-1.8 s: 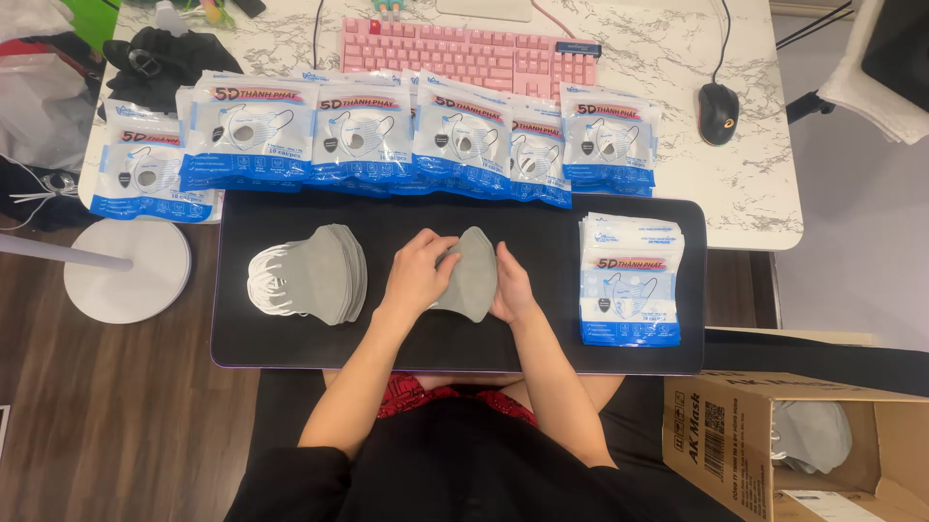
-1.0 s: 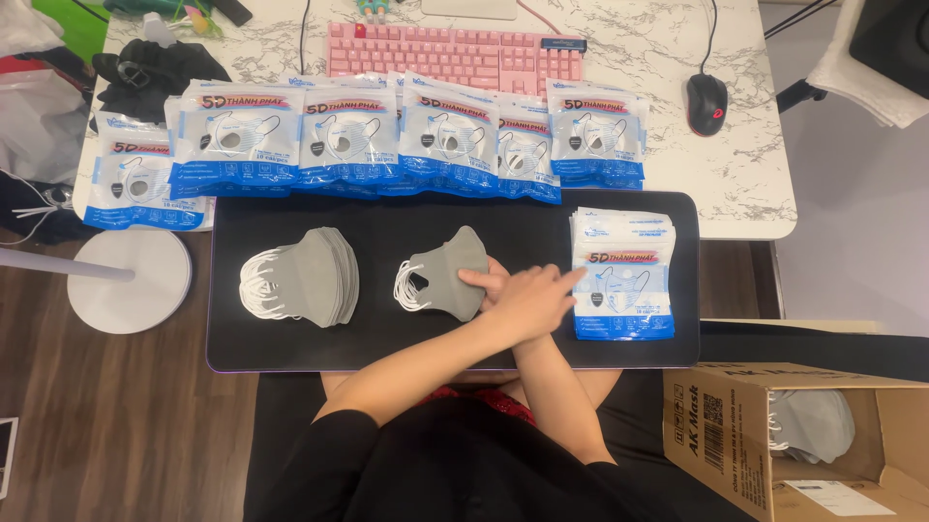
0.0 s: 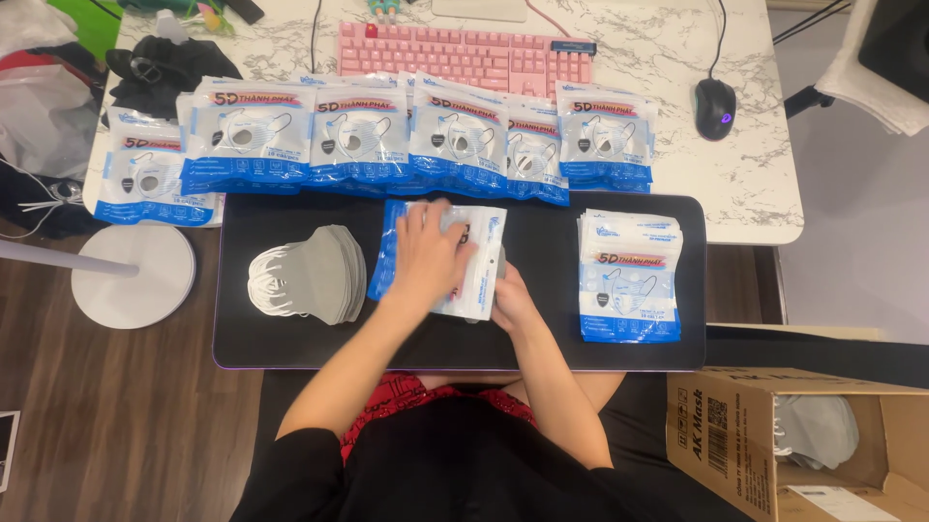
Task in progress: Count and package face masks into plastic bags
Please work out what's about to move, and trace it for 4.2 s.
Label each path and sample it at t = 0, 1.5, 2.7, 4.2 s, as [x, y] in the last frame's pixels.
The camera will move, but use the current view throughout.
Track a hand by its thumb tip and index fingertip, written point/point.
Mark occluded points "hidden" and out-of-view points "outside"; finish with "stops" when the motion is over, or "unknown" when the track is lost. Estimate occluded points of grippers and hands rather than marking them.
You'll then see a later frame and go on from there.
blue and white plastic mask bag: [440, 258] [420, 271] [446, 254] [473, 263]
left hand: [469, 244]/[460, 230] [450, 281]/[459, 283] [487, 309]/[497, 268] [497, 311]/[515, 286]
right hand: [469, 274]/[468, 256] [515, 281]/[513, 263] [498, 289]/[503, 272] [490, 285]/[499, 293]

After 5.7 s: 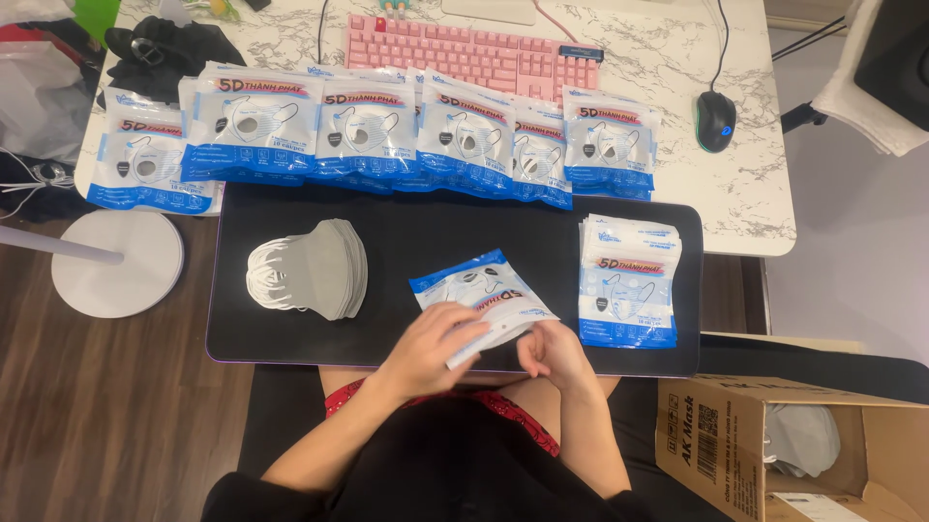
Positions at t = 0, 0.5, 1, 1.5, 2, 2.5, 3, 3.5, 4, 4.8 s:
blue and white plastic mask bag: [480, 302] [467, 331] [468, 329] [468, 332] [462, 333] [462, 333] [474, 339] [471, 285] [562, 205] [598, 147]
left hand: [481, 352]/[491, 326] [437, 315]/[437, 312] [442, 314]/[444, 317] [443, 317]/[449, 317] [454, 323]/[460, 321] [451, 321]/[454, 322] [463, 340]/[463, 337] [450, 312]/[440, 301] [452, 318]/[448, 291] [455, 322]/[444, 293]
right hand: [531, 304]/[532, 358] [518, 321]/[520, 316] [499, 328]/[506, 315] [494, 327]/[507, 325] [475, 334]/[485, 322] [466, 329]/[469, 321] [472, 332]/[473, 341] [539, 294]/[574, 280] [562, 236]/[585, 220] [586, 137]/[607, 117]

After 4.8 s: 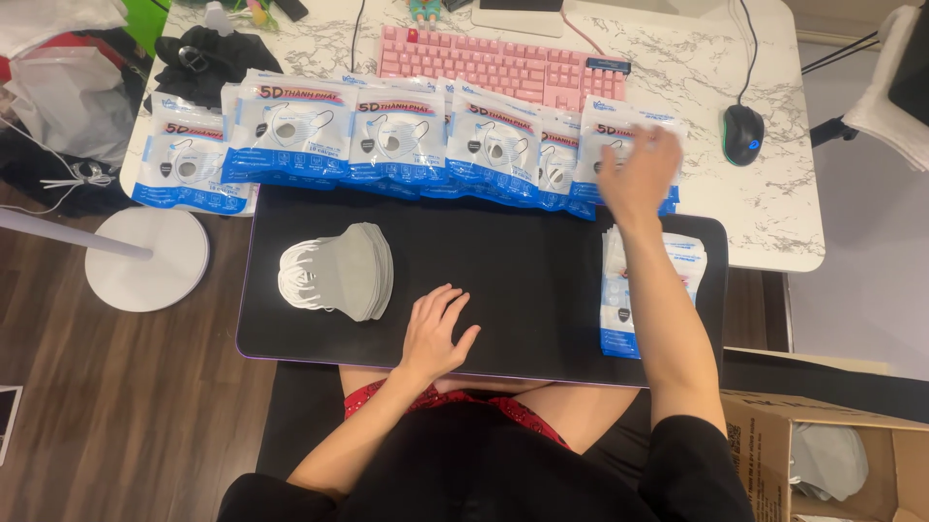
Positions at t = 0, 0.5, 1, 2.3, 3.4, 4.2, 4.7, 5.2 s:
right hand: [612, 146]/[634, 127] [549, 121]/[563, 113] [571, 143]/[616, 113] [551, 140]/[571, 109] stops

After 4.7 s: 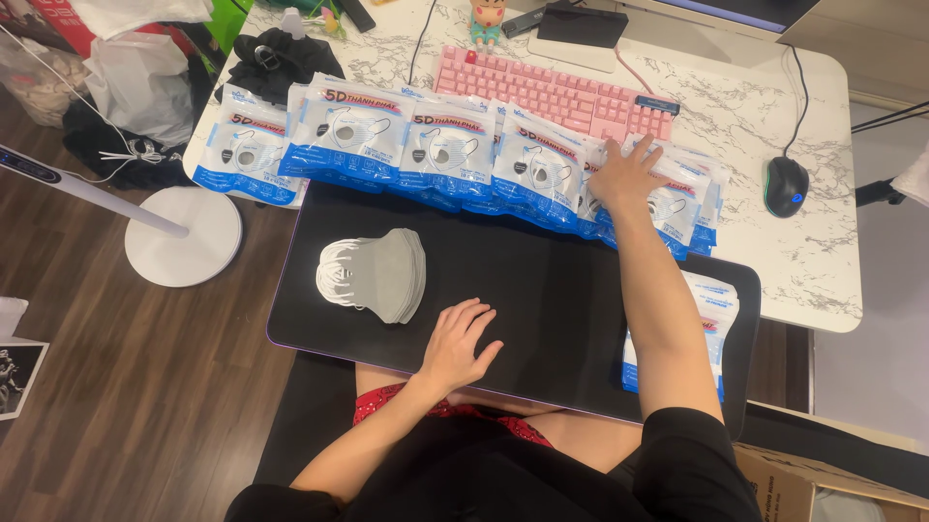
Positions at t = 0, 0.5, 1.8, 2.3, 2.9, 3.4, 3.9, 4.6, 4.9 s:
blue and white plastic mask bag: [649, 197] [649, 196] [612, 184] [622, 188] stops
gray face mask: hidden hidden [374, 273] [374, 273] [381, 271] [490, 330] [513, 321] [522, 313] [523, 310]
left hand: [500, 341]/[495, 313] [500, 340]/[495, 312] [500, 340]/[494, 312] [447, 302]/[453, 281] [381, 254]/[370, 242] [489, 307]/[499, 303] [511, 304]/[515, 288] [390, 261]/[385, 236] [390, 260]/[382, 234]
right hand: [603, 172]/[612, 143] [600, 171]/[612, 143] [596, 159]/[611, 124] [566, 301]/[556, 285] [555, 306]/[523, 284] [557, 298]/[499, 304] [523, 314]/[510, 298] [531, 309]/[516, 277] [540, 297]/[517, 273]

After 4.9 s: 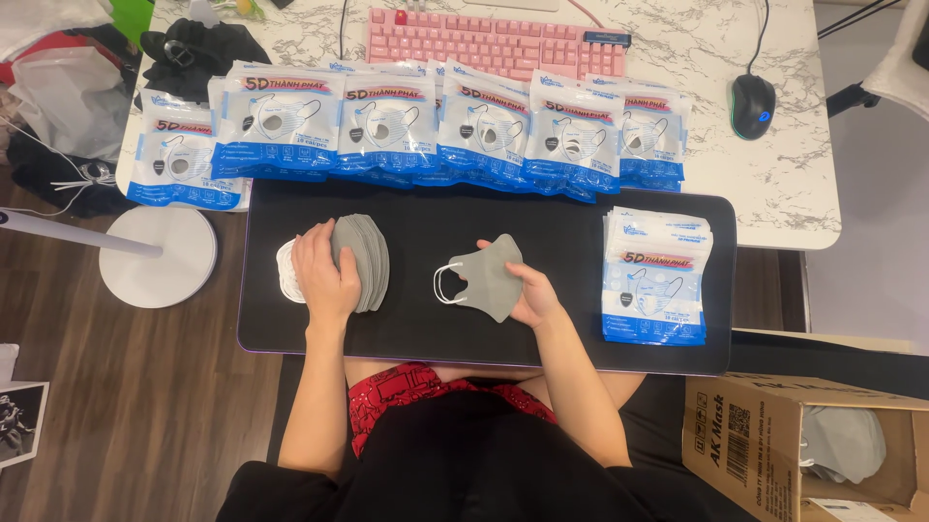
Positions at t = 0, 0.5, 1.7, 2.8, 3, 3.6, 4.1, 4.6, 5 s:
gray face mask: [488, 278] [491, 280] [490, 277] [498, 283] [499, 282] [498, 278] [508, 274] [494, 276] [494, 277]
gray face mask: [343, 262] [344, 264] [426, 291] [496, 280] [496, 279] [496, 275] [495, 265] [494, 275] [495, 275]
left hand: [344, 249]/[332, 224] [338, 246]/[330, 227] [416, 263]/[423, 255] [495, 247]/[493, 248] [496, 245]/[494, 247] [490, 240]/[486, 236] [507, 290]/[503, 290] [502, 311]/[495, 311] [497, 317]/[494, 307]
right hand: [503, 263]/[478, 242] [519, 255]/[483, 239] [505, 262]/[482, 246] [498, 276]/[487, 259] [497, 276]/[487, 258] [501, 269]/[487, 257] [530, 246]/[493, 247] [498, 266]/[485, 253] [498, 269]/[485, 252]

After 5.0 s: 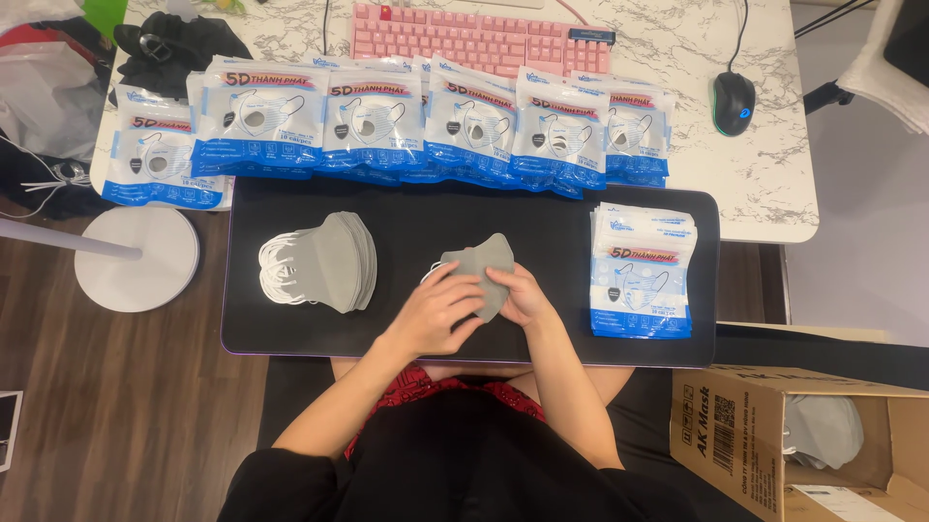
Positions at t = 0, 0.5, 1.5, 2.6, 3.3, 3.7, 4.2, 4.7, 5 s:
gray face mask: [322, 261] [322, 261] [332, 261] [317, 261] [472, 283] [486, 278] stops
left hand: [483, 316]/[480, 306] [304, 237]/[305, 216] [325, 235]/[319, 226] [292, 234]/[288, 235] [467, 254]/[470, 243] [479, 247]/[480, 240] [481, 248]/[481, 243] [505, 257]/[509, 240] [506, 260]/[506, 239]
right hand: [484, 267]/[471, 251] [484, 271]/[470, 251] [485, 270]/[470, 251] [483, 270]/[467, 249] [490, 275]/[479, 260] [505, 249]/[479, 247] [485, 275]/[475, 258] [484, 273]/[473, 262] [485, 281]/[476, 271]

